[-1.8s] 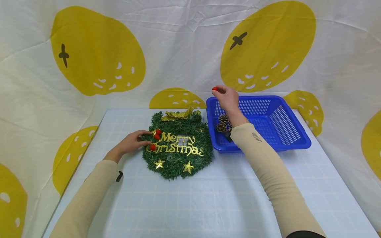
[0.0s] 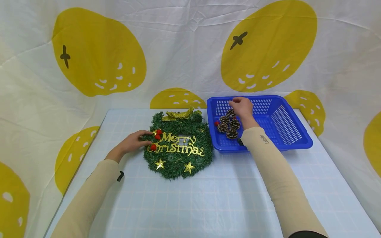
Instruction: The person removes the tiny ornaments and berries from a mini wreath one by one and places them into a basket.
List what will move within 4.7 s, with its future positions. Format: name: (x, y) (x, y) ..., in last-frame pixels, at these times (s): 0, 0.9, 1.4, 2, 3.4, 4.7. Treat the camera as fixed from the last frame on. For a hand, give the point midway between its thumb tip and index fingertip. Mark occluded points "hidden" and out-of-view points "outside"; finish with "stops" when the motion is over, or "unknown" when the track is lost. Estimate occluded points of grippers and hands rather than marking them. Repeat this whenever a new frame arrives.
right hand: (231, 100) (214, 90) (195, 90) (174, 104) (158, 128) (155, 131)

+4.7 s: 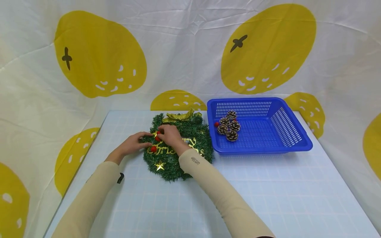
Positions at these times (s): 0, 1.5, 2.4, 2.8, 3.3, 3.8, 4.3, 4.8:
small red berry ball: (159, 133) (165, 123) (179, 104) (187, 97) (206, 93) (221, 92) (231, 100) (233, 104)
right hand: (155, 132) (162, 122) (177, 103) (186, 95) (205, 91) (221, 91) (231, 98) (234, 103)

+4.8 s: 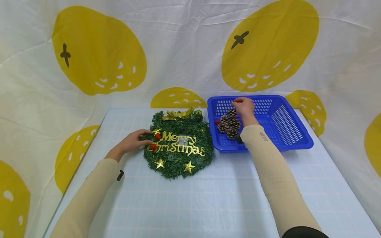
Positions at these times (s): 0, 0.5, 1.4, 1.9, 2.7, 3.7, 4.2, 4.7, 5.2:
small red berry ball: (234, 102) (217, 122) stops
right hand: (235, 101) (234, 98) (204, 82) (182, 87) (163, 112) (157, 130) (154, 132) stops

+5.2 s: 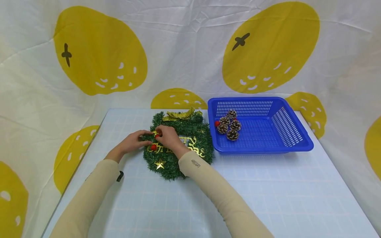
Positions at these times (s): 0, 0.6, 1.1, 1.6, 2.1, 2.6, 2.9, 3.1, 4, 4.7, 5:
small red berry ball: (158, 136) (158, 135) (163, 129) (168, 120) (178, 108) (186, 98) (193, 96) (197, 96) (221, 93) (232, 101) (221, 119)
right hand: (153, 134) (154, 134) (160, 127) (166, 118) (175, 107) (184, 96) (192, 94) (197, 93) (220, 92) (231, 100) (233, 101)

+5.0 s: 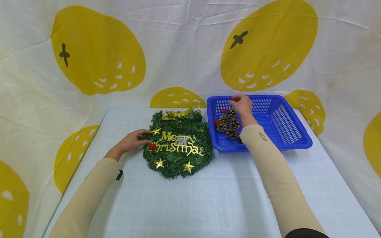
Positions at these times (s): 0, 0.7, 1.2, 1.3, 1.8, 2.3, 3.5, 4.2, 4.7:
right hand: (232, 99) (227, 93) (221, 91) (219, 90) (210, 89) (196, 91) (168, 118) (154, 136) (150, 142)

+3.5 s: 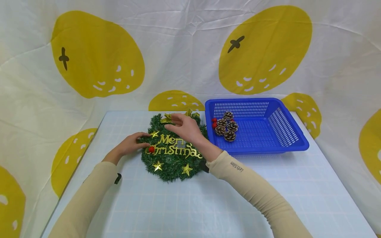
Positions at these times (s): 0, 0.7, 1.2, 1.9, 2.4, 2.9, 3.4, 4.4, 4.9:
small red berry ball: (151, 149) (151, 149) (151, 150) (151, 149) (151, 149) (151, 149) (151, 149) (156, 141) (161, 130)
right hand: (167, 121) (153, 138) (149, 144) (149, 146) (149, 148) (148, 148) (147, 149) (153, 141) (159, 130)

